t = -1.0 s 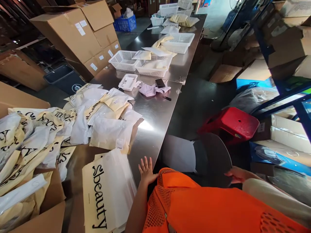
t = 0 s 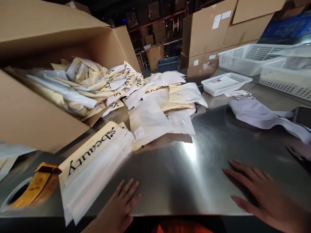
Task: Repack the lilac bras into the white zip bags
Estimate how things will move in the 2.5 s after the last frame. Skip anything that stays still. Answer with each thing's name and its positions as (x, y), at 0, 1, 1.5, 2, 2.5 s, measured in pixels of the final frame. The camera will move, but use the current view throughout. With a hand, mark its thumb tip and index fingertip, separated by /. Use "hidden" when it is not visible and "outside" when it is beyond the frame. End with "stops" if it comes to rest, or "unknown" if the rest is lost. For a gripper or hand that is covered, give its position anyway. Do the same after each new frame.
white and cream zip bag with label: (148, 122) (169, 163) (160, 173) (168, 176) (178, 171)
left hand: (132, 215)/(143, 198) (155, 191)/(142, 168) outside outside (172, 227)/(166, 215)

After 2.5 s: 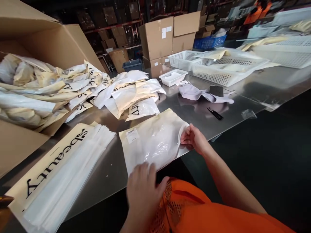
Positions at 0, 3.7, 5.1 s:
white and cream zip bag with label: (153, 141) (79, 133) (79, 133)
lilac bra with hang tags: hidden (159, 135) (167, 133)
right hand: (189, 124)/(189, 134) (155, 149)/(153, 134) (202, 107)/(205, 107)

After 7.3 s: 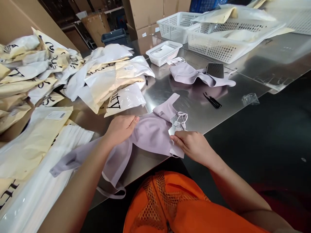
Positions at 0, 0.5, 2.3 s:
left hand: (138, 118)/(131, 128) (152, 140)/(147, 143) (78, 185)/(78, 189)
right hand: (170, 136)/(179, 143) (158, 147)/(162, 149) unknown

